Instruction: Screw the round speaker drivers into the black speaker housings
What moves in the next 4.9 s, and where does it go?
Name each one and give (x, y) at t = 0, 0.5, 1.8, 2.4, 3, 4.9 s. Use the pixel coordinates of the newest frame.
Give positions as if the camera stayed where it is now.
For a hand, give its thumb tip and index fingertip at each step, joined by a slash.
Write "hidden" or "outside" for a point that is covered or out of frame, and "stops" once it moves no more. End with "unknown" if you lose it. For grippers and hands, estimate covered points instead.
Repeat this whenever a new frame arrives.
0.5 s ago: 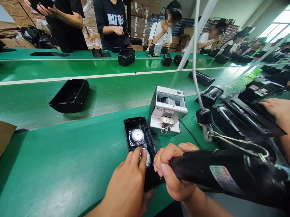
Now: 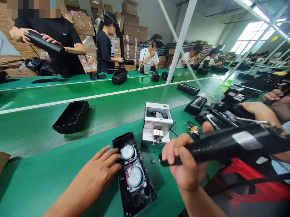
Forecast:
black electric screwdriver: (220, 145) (184, 116) (163, 149) (145, 151) (189, 117) (179, 165)
black speaker housing: (134, 174) hidden (119, 188) (118, 190) (135, 182) (136, 187)
right hand: (179, 146)/(200, 126) (159, 125)/(170, 114) (132, 159)/(140, 143) (126, 160)/(133, 146) (161, 123)/(177, 109) (143, 167)/(158, 150)

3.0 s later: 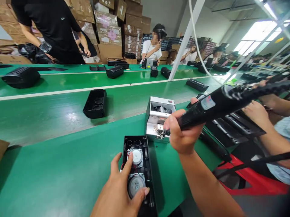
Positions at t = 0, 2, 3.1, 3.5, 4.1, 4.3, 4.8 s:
black electric screwdriver: (199, 112) (186, 159) (199, 140) (174, 132) (197, 141) (202, 145) (208, 137)
black speaker housing: (138, 175) (139, 180) (134, 174) (133, 173) (133, 170) stops
left hand: (137, 184)/(132, 155) (140, 194)/(132, 156) (131, 182)/(124, 150) (131, 182)/(124, 150) (137, 175)/(137, 168) (134, 171)/(140, 170) (139, 172)/(141, 174)
right hand: (168, 118)/(186, 104) (148, 160)/(164, 144) (175, 146)/(191, 119) (152, 142)/(165, 119) (166, 146)/(185, 125) (173, 148)/(192, 126) (180, 140)/(194, 123)

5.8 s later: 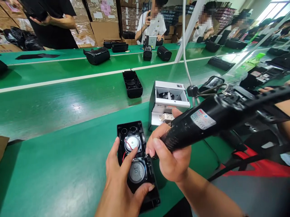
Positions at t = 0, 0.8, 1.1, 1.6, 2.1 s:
black electric screwdriver: (190, 128) (170, 136) (217, 124) (199, 97) (216, 154)
black speaker housing: (137, 163) (136, 162) (135, 156) (134, 146) (134, 146)
left hand: (142, 178)/(136, 149) (130, 168)/(131, 150) unknown
right hand: (153, 140)/(162, 131) (141, 149)/(152, 133) (168, 132)/(180, 124) (176, 110)/(191, 94) (166, 150)/(189, 127)

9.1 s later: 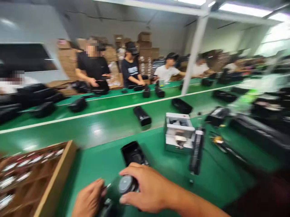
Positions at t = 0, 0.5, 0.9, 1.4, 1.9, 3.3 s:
black speaker housing: (136, 163) (136, 163) (136, 163) (136, 163) (136, 163) (148, 180)
round silver speaker driver: (128, 184) (136, 163) (145, 172) (144, 188) hidden (142, 174)
round silver speaker driver: (106, 206) (91, 197) (93, 169) stops
left hand: (106, 172)/(108, 179) (80, 172)/(81, 176) (82, 152)/(75, 154) (131, 175)/(127, 158) unknown
right hand: (115, 211)/(115, 178) (136, 153)/(128, 157) (148, 167)/(136, 160) (152, 184)/(125, 166) (143, 167)/(144, 147) (164, 202)/(152, 170)

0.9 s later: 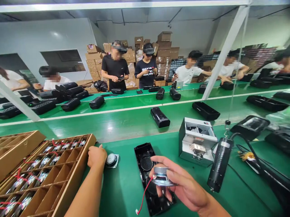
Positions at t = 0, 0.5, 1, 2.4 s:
black speaker housing: (152, 178) (152, 178) (152, 178) (159, 196)
round silver speaker driver: (162, 176) (159, 191) hidden (156, 177)
left hand: (104, 143)/(98, 143) (146, 175)/(143, 157) unknown
right hand: (166, 172)/(152, 162) (172, 190)/(141, 165) (158, 170)/(160, 150) (178, 212)/(167, 175)

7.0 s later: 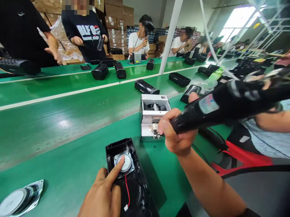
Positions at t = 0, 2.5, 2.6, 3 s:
black electric screwdriver: (204, 110) hidden hidden (215, 159)
round silver speaker driver: (19, 200) outside outside outside

